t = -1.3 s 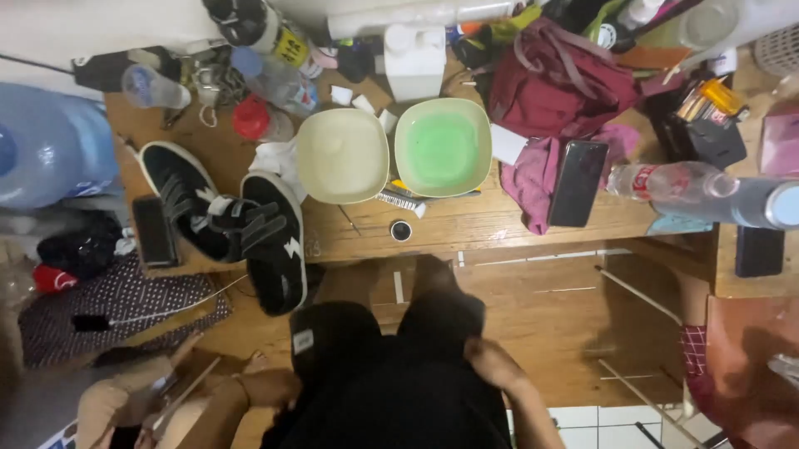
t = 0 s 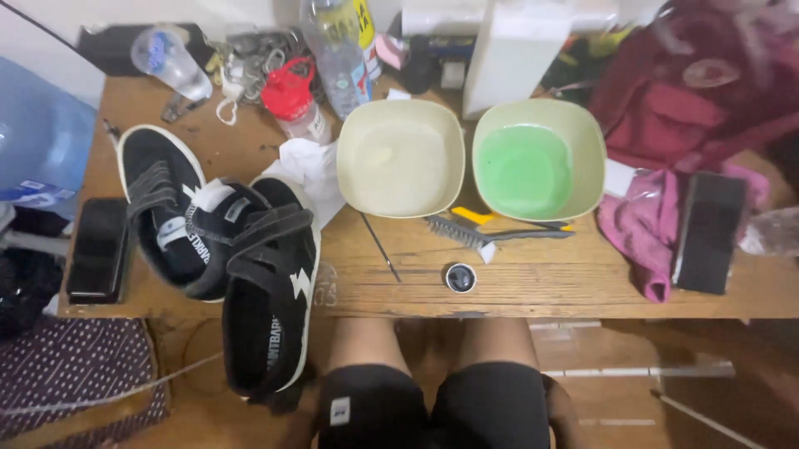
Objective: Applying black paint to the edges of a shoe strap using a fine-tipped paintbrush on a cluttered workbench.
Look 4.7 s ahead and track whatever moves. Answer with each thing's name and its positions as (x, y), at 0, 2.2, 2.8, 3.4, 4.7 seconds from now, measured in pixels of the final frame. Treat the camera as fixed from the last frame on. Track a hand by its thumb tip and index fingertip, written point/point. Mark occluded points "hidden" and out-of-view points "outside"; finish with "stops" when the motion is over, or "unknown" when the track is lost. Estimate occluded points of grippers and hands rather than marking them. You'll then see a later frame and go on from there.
clear plastic water bottle with blue cap: (337, 56) hidden outside (608, 363) (643, 307)
right hand: (530, 391)/(531, 375) outside/(542, 421) outside outside/(638, 419) (613, 403)/(606, 339)

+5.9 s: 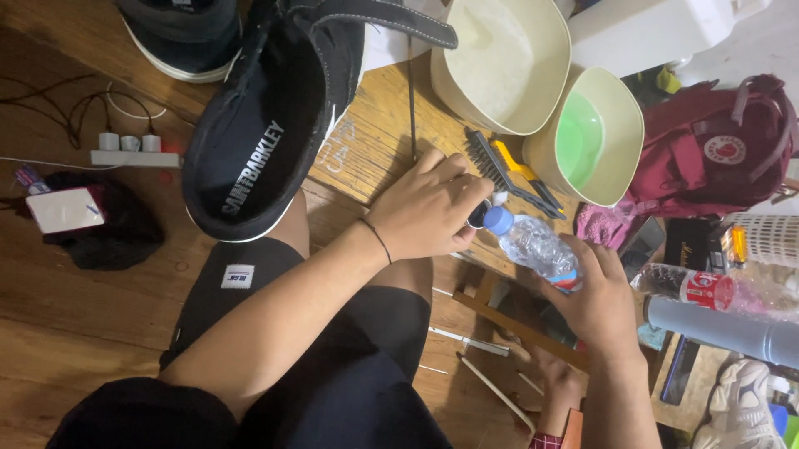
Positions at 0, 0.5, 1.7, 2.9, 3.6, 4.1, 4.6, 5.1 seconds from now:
clear plastic water bottle with blue cap: (537, 247) (541, 248) (550, 246) (650, 274) (656, 285) (656, 268) (691, 277) (691, 277)
left hand: (468, 218)/(480, 189) (470, 221)/(482, 191) (467, 218)/(481, 182) (467, 216)/(480, 182) (471, 227)/(485, 184) (481, 226)/(495, 195) (468, 184)/(478, 181) (474, 132)/(434, 143)
right hand: (545, 280)/(567, 236) (547, 280)/(570, 237) (550, 276)/(577, 234) (575, 288)/(649, 257) (597, 282)/(656, 271) (601, 264)/(667, 250) (579, 307)/(615, 313) (540, 301)/(547, 306)

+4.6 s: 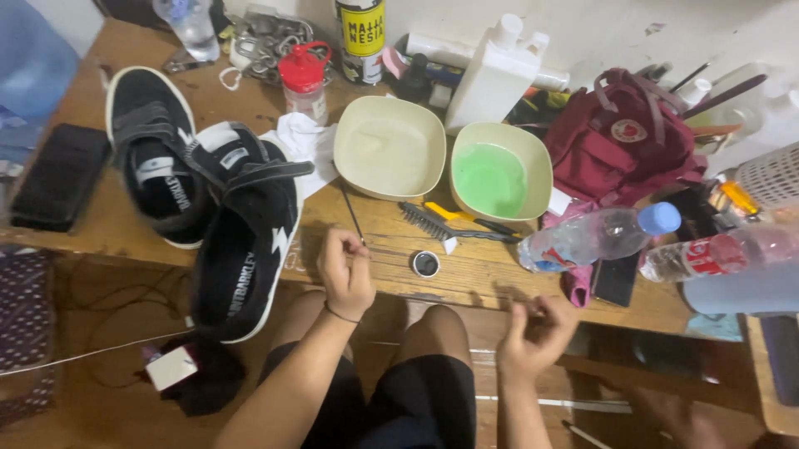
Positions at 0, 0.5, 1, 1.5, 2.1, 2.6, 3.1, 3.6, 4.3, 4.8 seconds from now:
thin black paintbrush: (352, 215) (352, 215) (351, 216) (349, 224) (390, 312) (430, 362) (524, 312) (524, 277) (515, 287) (499, 285)
left hand: (361, 252)/(361, 247) (365, 219)/(349, 237) (365, 223)/(342, 224) (363, 223)/(343, 218) (398, 350)/(397, 349) (428, 392)/(429, 392) (393, 298)/(421, 305) (392, 274)/(403, 232) (423, 284)/(412, 232) (417, 282)/(414, 239)
right hand: (520, 304)/(543, 295) (493, 315)/(501, 316) (496, 317)/(503, 319) (492, 321)/(499, 323) (433, 375)/(437, 365) (413, 417)/(411, 414) (559, 390)/(555, 377) (535, 283)/(547, 278) (514, 286)/(538, 290) (488, 291)/(508, 291)

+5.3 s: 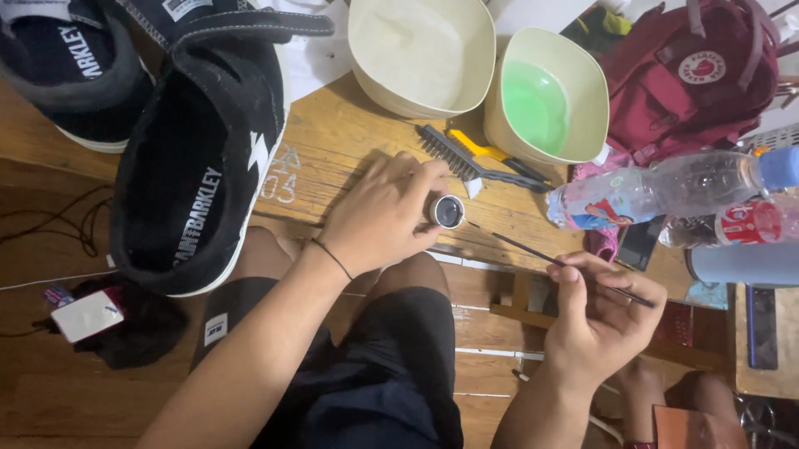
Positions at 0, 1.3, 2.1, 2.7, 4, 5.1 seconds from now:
thin black paintbrush: (566, 266) (514, 254) (514, 254) (518, 261) (507, 253) (518, 263)
right hand: (571, 273)/(616, 283) (509, 260)/(540, 265) (507, 263)/(533, 268) (512, 272)/(542, 278) (506, 265)/(533, 272) (513, 273)/(537, 279)

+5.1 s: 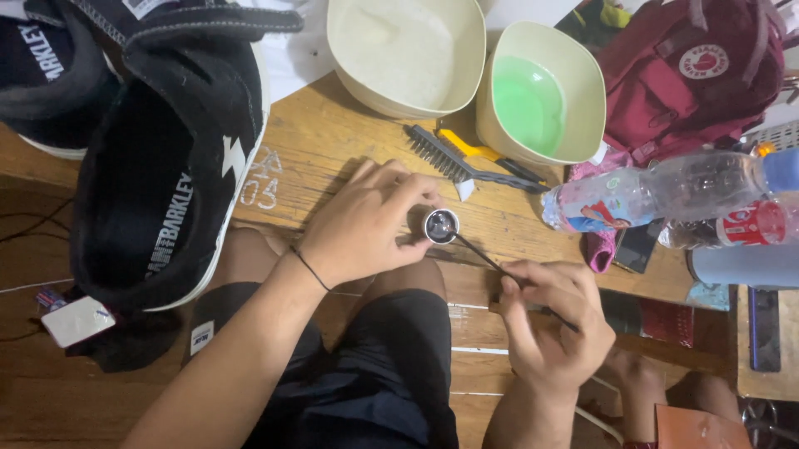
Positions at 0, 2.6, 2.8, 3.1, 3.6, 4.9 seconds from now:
thin black paintbrush: (509, 274) hidden (495, 289) (495, 282) (484, 257) (484, 252)
left hand: (423, 235)/(434, 190) (430, 218)/(437, 165) (431, 212)/(432, 166) (425, 208)/(425, 159) (423, 218)/(423, 163) (418, 213)/(422, 167)

